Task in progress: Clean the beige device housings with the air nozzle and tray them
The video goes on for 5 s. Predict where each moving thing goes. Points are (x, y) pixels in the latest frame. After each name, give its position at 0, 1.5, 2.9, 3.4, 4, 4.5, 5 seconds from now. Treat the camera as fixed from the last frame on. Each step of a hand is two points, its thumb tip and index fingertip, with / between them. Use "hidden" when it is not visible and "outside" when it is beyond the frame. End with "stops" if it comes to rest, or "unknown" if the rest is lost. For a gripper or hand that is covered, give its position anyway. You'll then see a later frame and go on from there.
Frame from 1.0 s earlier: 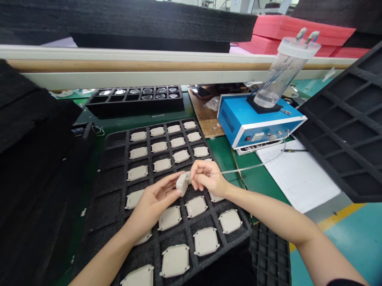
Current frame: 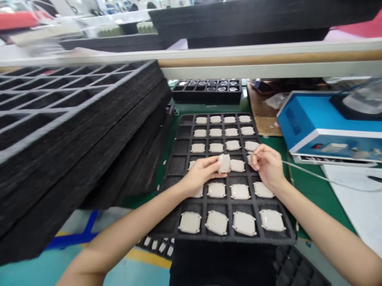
beige device housing: (224, 164) outside hidden hidden hidden hidden hidden
air nozzle with clear hose: (307, 172) (293, 171) (308, 178) (307, 180) (295, 175) (291, 173) (289, 172)
black device housing: hidden hidden (190, 188) (233, 149) (237, 158) stops
left hand: (223, 162)/(228, 160) outside (204, 190)/(189, 171) (233, 150)/(229, 139) (235, 163)/(240, 149) stops
right hand: (256, 155)/(257, 155) (249, 158)/(247, 164) (247, 168)/(245, 168) (252, 167)/(251, 167) (251, 161)/(252, 163) (248, 157)/(251, 162) (248, 158)/(251, 163)

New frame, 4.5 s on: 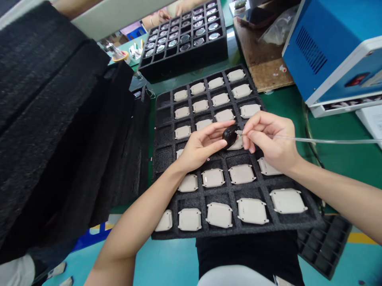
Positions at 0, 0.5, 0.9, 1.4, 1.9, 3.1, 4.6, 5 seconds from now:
air nozzle with clear hose: (316, 141) (313, 141) (312, 140) (312, 141) (311, 141) (338, 139) stops
right hand: (243, 131)/(248, 137) (243, 131)/(248, 138) (242, 131)/(246, 138) (244, 131)/(247, 138) (241, 130)/(245, 138) (247, 135)/(246, 135) stops

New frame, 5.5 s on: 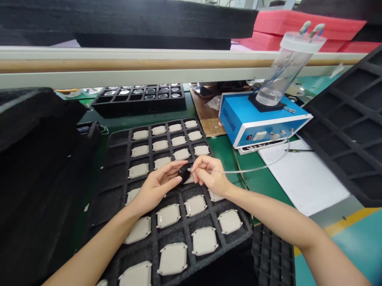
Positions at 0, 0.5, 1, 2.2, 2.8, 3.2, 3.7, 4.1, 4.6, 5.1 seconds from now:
air nozzle with clear hose: (241, 172) hidden (199, 180) (244, 168) (241, 168) (241, 168) (241, 168) (242, 169) hidden (205, 187)
black device housing: (184, 172) (183, 173) (184, 173) (185, 171) (184, 172) (185, 172) (185, 172) (185, 172) (173, 165) (179, 170)
left hand: (185, 177)/(188, 163) (183, 178)/(188, 163) (182, 179)/(188, 163) (183, 177)/(188, 162) (184, 178)/(188, 163) (184, 177)/(189, 163) (184, 178)/(188, 163) (185, 177)/(188, 163) (173, 166)/(178, 158) (180, 171)/(180, 165)
right hand: (197, 172)/(196, 172) (197, 171)/(196, 174) (196, 172)/(196, 173) (196, 172)/(195, 171) (196, 172)/(195, 171) (196, 172)/(195, 172) (196, 172)/(195, 171) (195, 172)/(195, 171) (195, 155)/(194, 153) (185, 169)/(186, 169)

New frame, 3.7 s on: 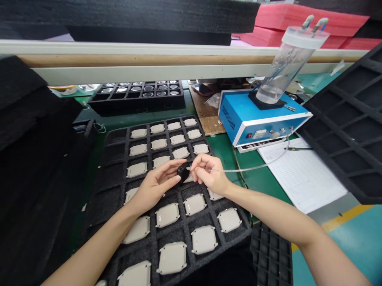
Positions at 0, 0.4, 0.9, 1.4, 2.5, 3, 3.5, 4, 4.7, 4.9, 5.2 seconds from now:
air nozzle with clear hose: (241, 170) (241, 170) (248, 169) (246, 176) (249, 186) (250, 182) stops
black device housing: (183, 172) (184, 172) (171, 165) (177, 169) (176, 167) (159, 161) (151, 161) (150, 164) (159, 163) (162, 160) (163, 166)
left hand: (183, 177)/(186, 162) (183, 177)/(187, 163) (172, 166)/(177, 157) (178, 171)/(178, 165) (178, 170)/(170, 165) (161, 159)/(155, 158) (161, 162)/(153, 160) (160, 159)/(157, 160) (166, 160)/(162, 160) (162, 162)/(161, 158) (162, 167)/(163, 161)
right hand: (195, 171)/(194, 171) (194, 172)/(194, 171) (194, 155)/(193, 152) (184, 169)/(184, 168) (194, 164)/(193, 167) (195, 160)/(192, 161) unknown

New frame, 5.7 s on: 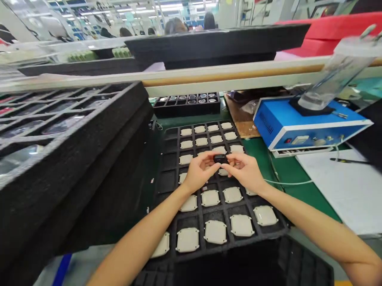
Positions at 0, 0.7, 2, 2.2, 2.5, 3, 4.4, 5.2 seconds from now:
black device housing: (209, 158) (212, 157) (212, 157) (212, 157) (212, 157) (214, 156) (223, 161) (223, 162)
black device housing: (221, 159) (223, 160) (229, 156) (218, 144) stops
tiny black insert: hidden hidden hidden (244, 144) (237, 151) (234, 152) (230, 161) (230, 163)
left hand: (220, 163)/(220, 154) (220, 167)/(222, 160) (227, 160)/(226, 154) (218, 143)/(217, 141) (217, 138)/(216, 138) (218, 160)/(210, 159) (225, 165)/(224, 158) (226, 166)/(224, 159)
right hand: (223, 166)/(225, 163) (230, 166)/(224, 160) (240, 156)/(233, 155) (246, 146)/(241, 145) (240, 152)/(236, 151) (235, 155)/(232, 155) (234, 161)/(231, 163) (232, 165)/(230, 167)

